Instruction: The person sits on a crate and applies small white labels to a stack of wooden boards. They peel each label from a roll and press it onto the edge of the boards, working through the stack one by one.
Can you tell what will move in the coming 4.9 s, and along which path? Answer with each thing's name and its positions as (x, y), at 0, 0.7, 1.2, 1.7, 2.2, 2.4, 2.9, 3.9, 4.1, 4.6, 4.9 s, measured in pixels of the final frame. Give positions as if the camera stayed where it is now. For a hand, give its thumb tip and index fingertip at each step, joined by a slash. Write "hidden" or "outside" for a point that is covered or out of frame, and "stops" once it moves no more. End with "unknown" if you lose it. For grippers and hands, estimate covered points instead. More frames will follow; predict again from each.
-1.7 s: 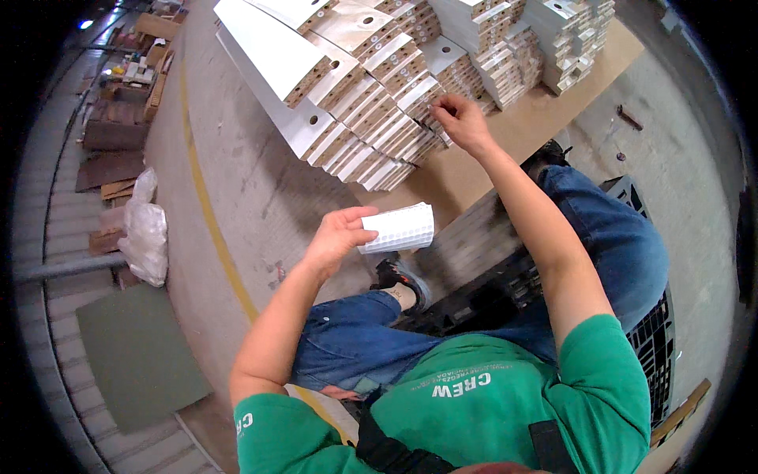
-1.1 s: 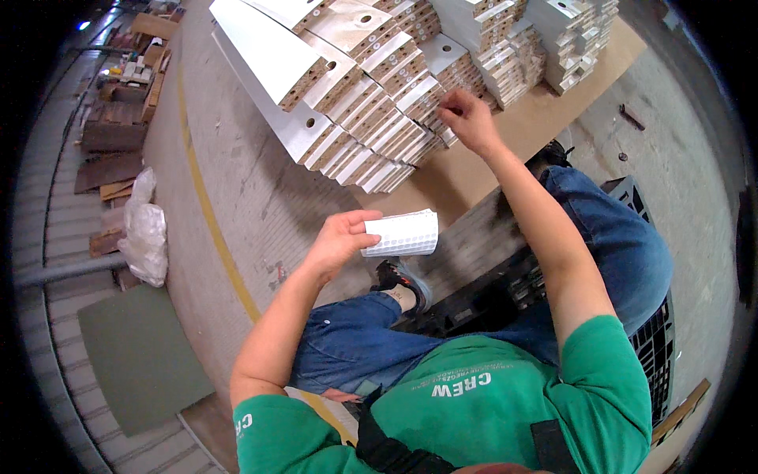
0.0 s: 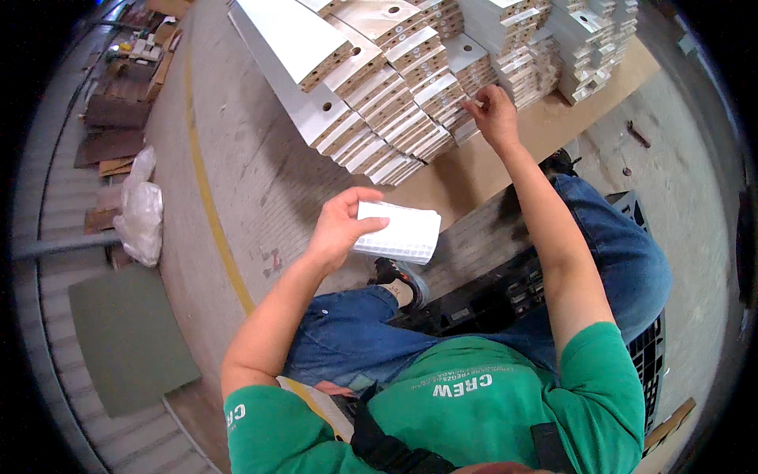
white sheet of small round labels: (397, 231) (382, 233) (379, 234) (391, 225) (393, 226) stops
left hand: (384, 224)/(385, 199) (378, 219)/(383, 196) (373, 223)/(379, 200) (379, 229)/(385, 207) (382, 231)/(388, 209) stops
right hand: (464, 104)/(475, 99) (386, 207)/(377, 200) (391, 210)/(385, 205) (460, 120)/(462, 118) (466, 114)/(470, 115) (468, 123)/(473, 119) (461, 122)/(468, 117) (475, 120)/(483, 111) (469, 126)/(475, 116) (484, 117)/(489, 108) (465, 127)/(466, 122)

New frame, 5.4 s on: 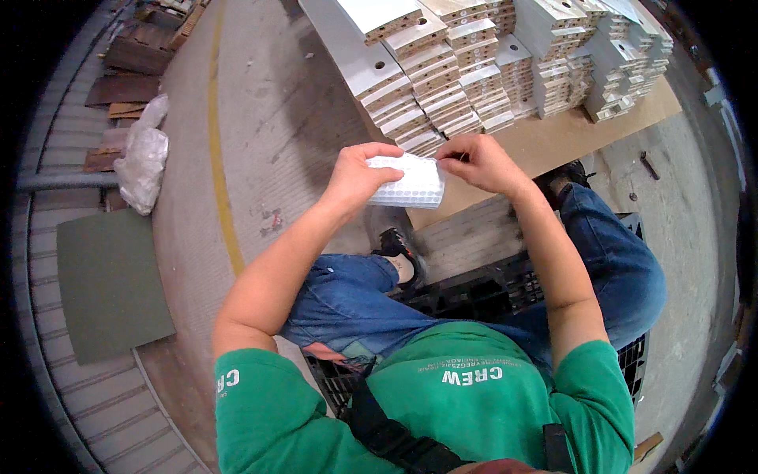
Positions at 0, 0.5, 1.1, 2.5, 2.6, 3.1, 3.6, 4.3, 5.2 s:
white sheet of small round labels: (406, 181) (406, 187) (401, 189) (408, 198) (409, 199) (410, 198) (411, 199) (409, 185) (408, 169)
left hand: (401, 175)/(402, 157) (398, 180)/(402, 161) (389, 169)/(392, 159) (402, 189)/(407, 178) (402, 190)/(407, 179) (402, 189)/(407, 180) (403, 190)/(408, 180) (403, 175)/(407, 162) (405, 163)/(407, 145)
right hand: (446, 163)/(442, 156) (435, 171)/(428, 162) (432, 172)/(429, 165) (498, 132)/(504, 128) (497, 131)/(504, 128) (498, 137)/(504, 131) (507, 138)/(510, 134) (493, 137)/(494, 134) (425, 164)/(421, 142)

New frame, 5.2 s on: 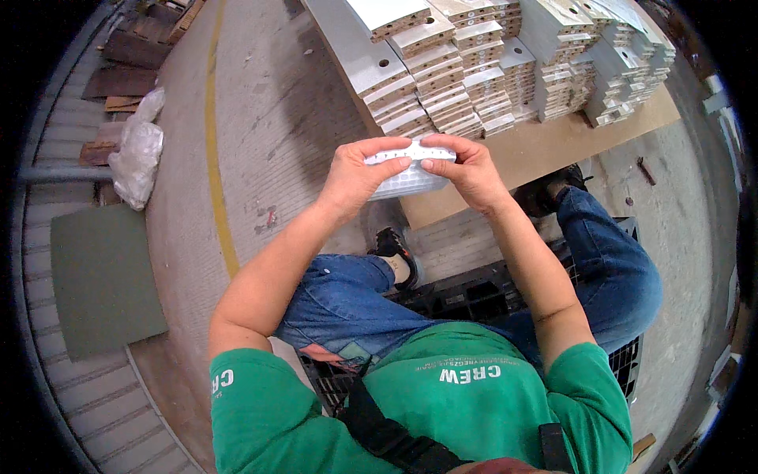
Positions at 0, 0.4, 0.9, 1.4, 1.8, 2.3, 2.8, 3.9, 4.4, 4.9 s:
white sheet of small round labels: (409, 169) (412, 162) (404, 173) (409, 170) (407, 209) (406, 209) (406, 210) (394, 131) (379, 131) (396, 142)
left hand: (406, 164)/(408, 145) (406, 162)/(404, 150) (392, 155)/(393, 150) (382, 150)/(385, 148) (413, 189)/(419, 173) (405, 197)/(415, 186) (399, 200)/(413, 188) (383, 76)/(357, 32) (382, 76)/(376, 18) (391, 90)/(369, 41)
right hand: (425, 165)/(422, 143) (426, 160)/(425, 144) (438, 153)/(431, 152) (446, 151)/(440, 137) (416, 184)/(403, 169) (417, 191)/(403, 176) (417, 189)/(406, 176) (412, 30)/(414, 25) (425, 17)/(439, 13) (419, 29)/(427, 10)

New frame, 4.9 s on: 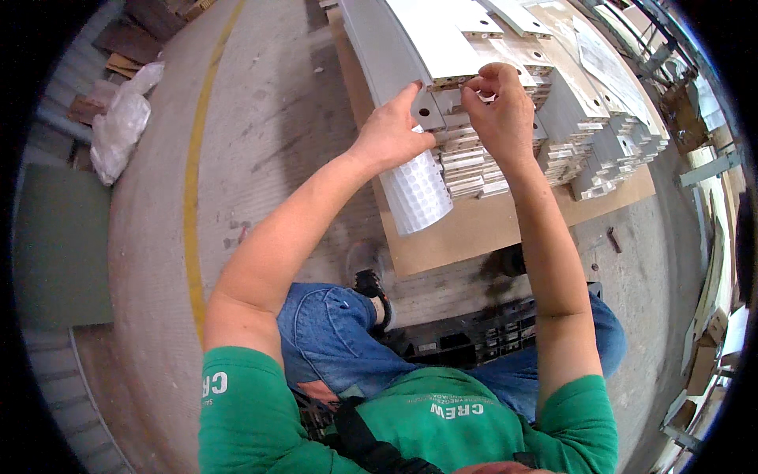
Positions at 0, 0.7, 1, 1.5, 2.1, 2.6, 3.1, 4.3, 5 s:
white sheet of small round labels: (415, 191) (396, 181) (398, 187) (398, 190) (400, 189) (406, 192) (433, 197) (424, 221) (409, 206)
left hand: (424, 140)/(413, 85) (419, 129)/(438, 66) (423, 134)/(439, 67) (420, 136)/(437, 68) (420, 136)/(431, 64) (421, 140)/(424, 68) (439, 151)/(441, 121) (421, 201)/(435, 179) (409, 189)/(414, 177)
right hand: (470, 91)/(483, 75) (469, 87)/(486, 86) (482, 112)/(490, 109) (483, 107)/(499, 101) (480, 104)/(493, 112) (476, 111)/(489, 101) (481, 106)/(492, 99) (452, 197)/(442, 182) (474, 135)/(469, 133)

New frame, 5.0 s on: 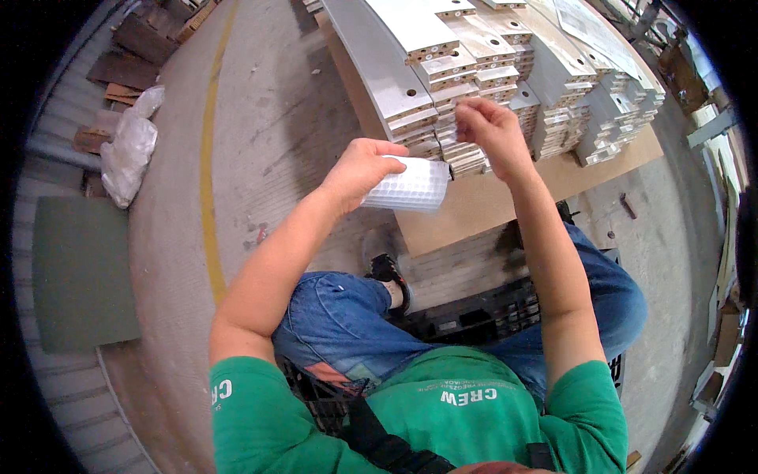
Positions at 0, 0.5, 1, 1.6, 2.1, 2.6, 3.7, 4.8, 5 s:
right hand: (460, 108)/(455, 107) (454, 88)/(454, 88) (464, 98)/(469, 92) (474, 99)/(492, 100) (464, 111)/(471, 103) (466, 120)/(474, 112) (447, 171)/(445, 162) (472, 126)/(476, 123) (463, 130)/(469, 126)

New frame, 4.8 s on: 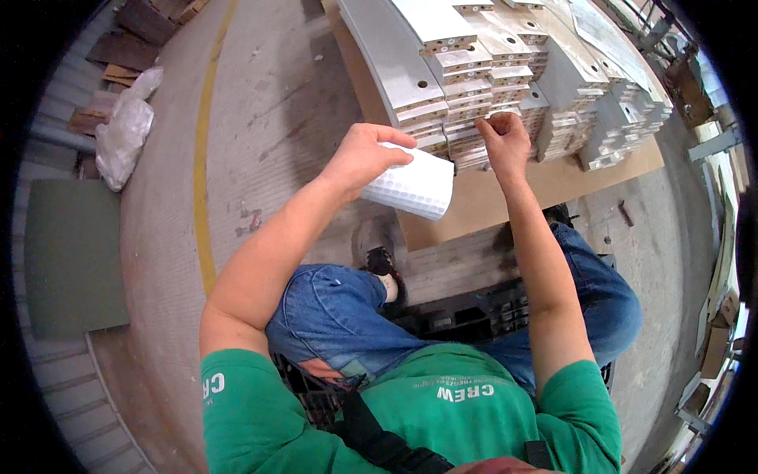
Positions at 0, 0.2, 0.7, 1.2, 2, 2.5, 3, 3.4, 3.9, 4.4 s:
white sheet of small round labels: (411, 182) (412, 181) (424, 175) (430, 192) (468, 171) (455, 160) (444, 174) (434, 187) (430, 217) (426, 206)
left hand: (409, 160)/(413, 148) (411, 159)/(415, 147) (416, 164)/(424, 147) (421, 165)/(431, 121) (456, 178)/(459, 150) (445, 161)/(448, 147) (450, 173)/(451, 154) (449, 173)/(450, 155) (443, 170)/(443, 167) (432, 162)/(432, 155)
right hand: (481, 122)/(485, 119) (471, 125)/(478, 121) (488, 123)/(498, 127) (461, 185)/(458, 186) (463, 172)/(461, 173) (492, 162)/(504, 152) (466, 179)/(470, 157) (466, 179)/(470, 163) (465, 180)/(467, 166) (475, 174)/(470, 169)

